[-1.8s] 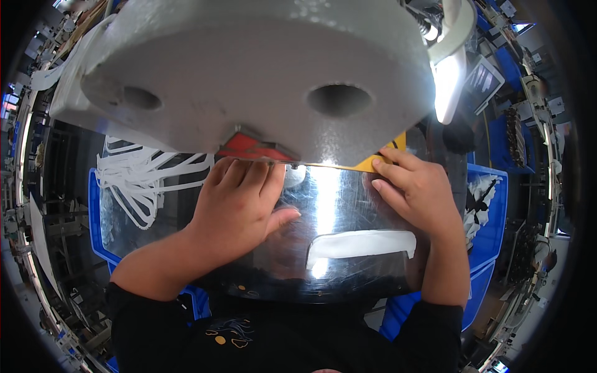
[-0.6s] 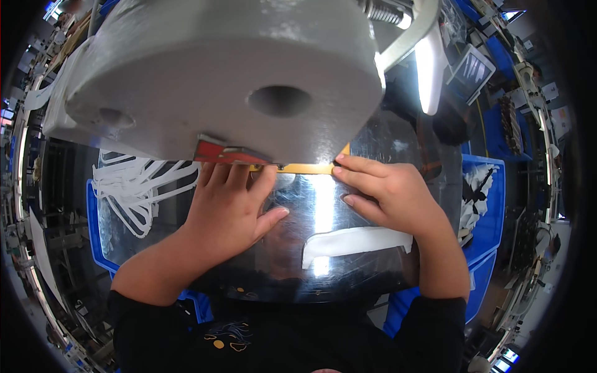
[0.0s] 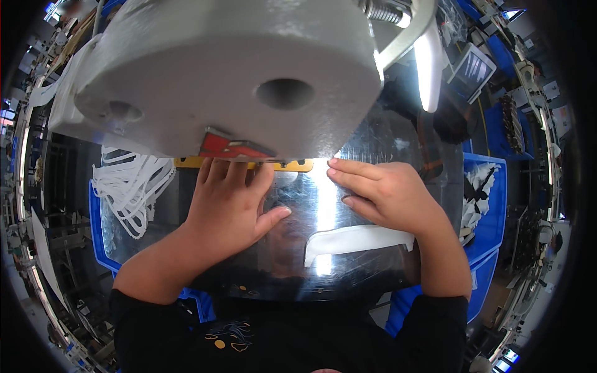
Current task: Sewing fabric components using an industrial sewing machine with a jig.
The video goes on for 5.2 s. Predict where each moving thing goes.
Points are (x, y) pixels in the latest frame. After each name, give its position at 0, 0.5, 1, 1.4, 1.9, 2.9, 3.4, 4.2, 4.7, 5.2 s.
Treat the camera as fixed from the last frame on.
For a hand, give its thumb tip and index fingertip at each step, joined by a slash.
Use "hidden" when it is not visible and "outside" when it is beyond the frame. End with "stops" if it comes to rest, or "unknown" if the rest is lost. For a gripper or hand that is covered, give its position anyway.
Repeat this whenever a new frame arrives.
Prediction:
yellow hinged sewing jig: (248, 165) (225, 162) (203, 159) (185, 157) (194, 162) (262, 169) (259, 170) (341, 174) (343, 168) (343, 168)
left hand: (278, 209)/(266, 167) (281, 211)/(262, 166) (279, 212)/(263, 157) (281, 214)/(259, 167) (284, 219)/(259, 170) (305, 254)/(308, 188) (297, 247)/(303, 188) (312, 251)/(316, 202) (295, 238)/(297, 196) (299, 234)/(298, 191)
right hand: (351, 200)/(334, 177) (352, 202)/(335, 177) (352, 202)/(335, 178) (352, 202)/(335, 177) (351, 207)/(336, 179) (339, 232)/(358, 217) (348, 197)/(367, 194) (384, 172)/(391, 165) (385, 181)/(395, 180) (359, 194)/(373, 191)

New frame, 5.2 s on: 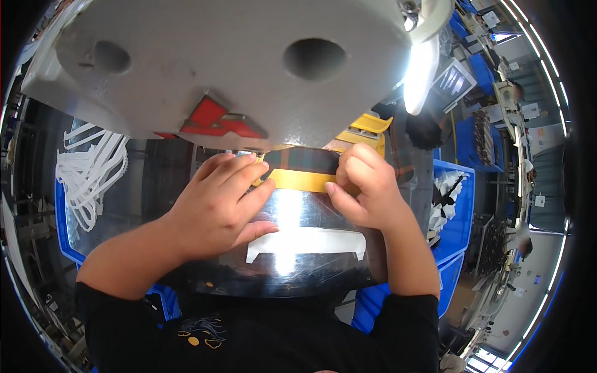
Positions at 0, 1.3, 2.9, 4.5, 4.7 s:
dark plaid fabric piece: (303, 160) (332, 176) hidden hidden hidden
left hand: (268, 228)/(269, 184) (265, 214)/(260, 172) (130, 139)/(110, 112) (270, 203)/(278, 181) (261, 206)/(264, 163)
right hand: (331, 191)/(346, 188) (390, 193)/(403, 185) (352, 159)/(354, 162) (363, 179)/(374, 161) (367, 163)/(384, 167)

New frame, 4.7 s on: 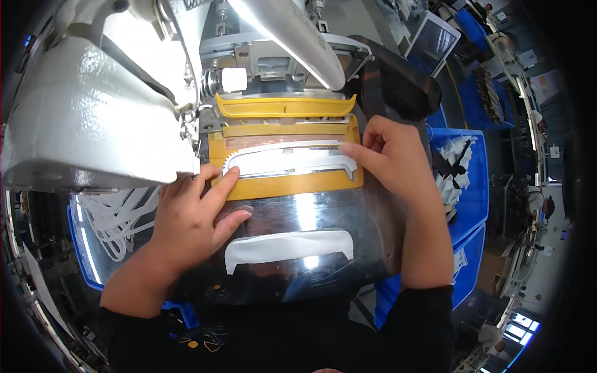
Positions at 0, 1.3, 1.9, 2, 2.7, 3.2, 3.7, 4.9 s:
thin white notched strip: (285, 145) (274, 152) (267, 154) (276, 156) (276, 156) (276, 156) (276, 156) hidden
white fabric panel: (289, 246) (289, 246) (289, 246) (289, 246) (278, 238) (275, 249) (321, 211) (288, 161)
left hand: (239, 215)/(232, 174) (238, 215)/(225, 183) (245, 232)/(231, 210) (247, 251)/(235, 234) (251, 236)/(237, 231) (263, 249)/(238, 240) (261, 259)/(259, 237) (222, 190)/(217, 180)
right hand: (343, 150)/(367, 150) (322, 186)/(314, 170) (310, 186)/(310, 167) (321, 173)/(325, 156) (292, 238)/(279, 206) (277, 259)/(268, 242) (348, 215)/(349, 201) (338, 155)/(341, 151)

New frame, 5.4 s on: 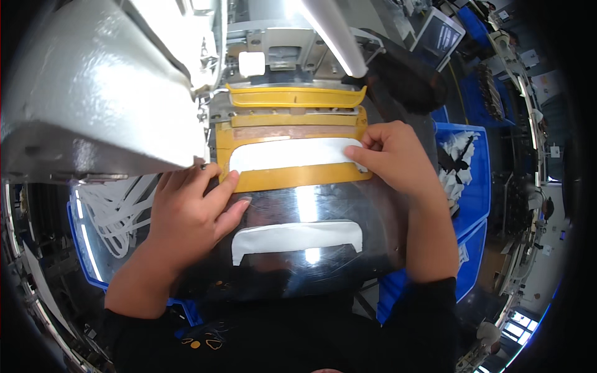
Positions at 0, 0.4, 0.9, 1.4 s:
right hand: (349, 152)/(363, 158) (349, 153)/(366, 160) (365, 170)/(372, 160) (370, 175)/(359, 160)

